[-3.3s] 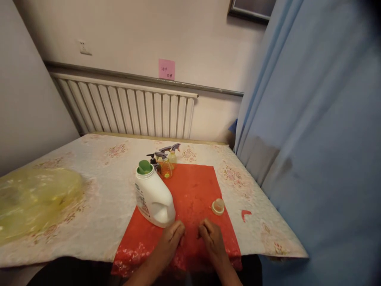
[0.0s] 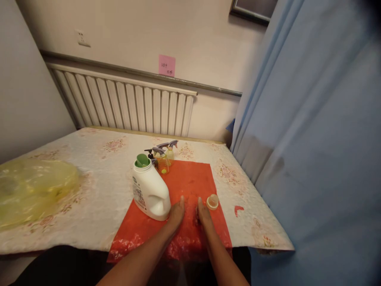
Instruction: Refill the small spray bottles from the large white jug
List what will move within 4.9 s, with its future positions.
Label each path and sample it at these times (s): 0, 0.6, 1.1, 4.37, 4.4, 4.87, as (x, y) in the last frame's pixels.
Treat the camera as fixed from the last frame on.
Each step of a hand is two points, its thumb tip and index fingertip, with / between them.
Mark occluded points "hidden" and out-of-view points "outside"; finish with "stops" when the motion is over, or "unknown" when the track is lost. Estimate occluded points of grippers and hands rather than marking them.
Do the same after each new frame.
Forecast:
left hand: (184, 196)/(187, 209) (185, 196)/(188, 210) (183, 219)/(177, 225) (120, 189)/(120, 194) stops
right hand: (197, 196)/(194, 207) (199, 196)/(193, 210) (191, 205)/(192, 214) unknown

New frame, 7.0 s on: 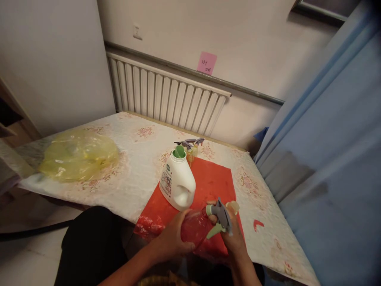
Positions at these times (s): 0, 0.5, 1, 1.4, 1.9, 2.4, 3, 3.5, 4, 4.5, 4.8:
large white jug with green spout: (177, 181) (177, 181) (177, 181) (177, 181) (177, 181) (177, 181) (176, 183) (176, 181) (173, 176) (170, 163) (170, 155)
clear pink bottle: (195, 226) (193, 228) (189, 227) (178, 228) (164, 224) (156, 219) (143, 210) (129, 210) (125, 211) (122, 212) (122, 212)
gray and green trigger spray head: (220, 217) (228, 216) (238, 214) (233, 181) (197, 178) hidden hidden hidden hidden hidden hidden
left hand: (194, 246)/(195, 211) (189, 247)/(191, 211) (187, 245)/(189, 210) (175, 245)/(179, 212) (160, 242)/(165, 211) (157, 233)/(158, 204) (144, 220)/(143, 197) (131, 219)/(130, 200) (126, 221)/(124, 201) (123, 221)/(121, 202) (122, 221)/(120, 203)

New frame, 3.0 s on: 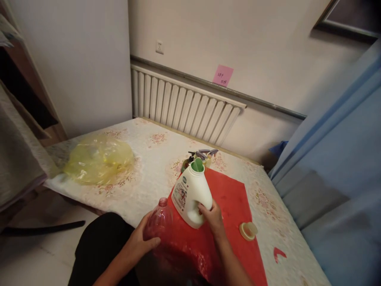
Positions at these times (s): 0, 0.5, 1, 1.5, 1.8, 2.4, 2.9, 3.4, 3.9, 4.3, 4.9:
large white jug with green spout: (192, 195) (191, 193) (187, 187) (185, 173) (186, 165) (211, 186) (231, 211) (227, 215) (224, 222) (222, 225) (222, 225)
clear pink bottle: (158, 222) (145, 220) (140, 221) (137, 222) (137, 222) (162, 202) (189, 194) (188, 197) stops
left hand: (160, 235)/(158, 208) (147, 232)/(145, 209) (142, 234)/(139, 210) (139, 233)/(135, 210) (138, 233)/(134, 211) (165, 211)/(162, 191) (186, 206)/(187, 184) (183, 209)/(186, 187) (182, 209)/(186, 188) stops
right hand: (199, 204)/(201, 201) (197, 197)/(201, 197) (193, 190)/(198, 191) (190, 178)/(196, 178) (192, 171)/(197, 172) (223, 190)/(229, 191) (244, 209)/(250, 211) (239, 219)/(243, 219) (235, 224)/(241, 226) (233, 226)/(240, 228) (231, 225)/(238, 226)

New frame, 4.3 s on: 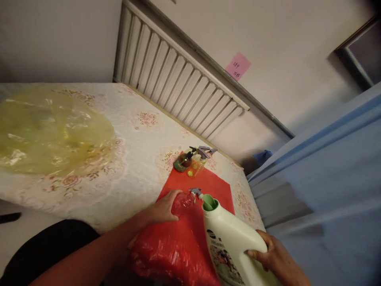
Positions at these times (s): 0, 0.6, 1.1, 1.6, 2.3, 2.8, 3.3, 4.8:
right hand: (245, 249)/(248, 248) (243, 248)/(246, 246) (240, 245)/(245, 242) (238, 241)/(243, 238) (240, 239)/(243, 236) stops

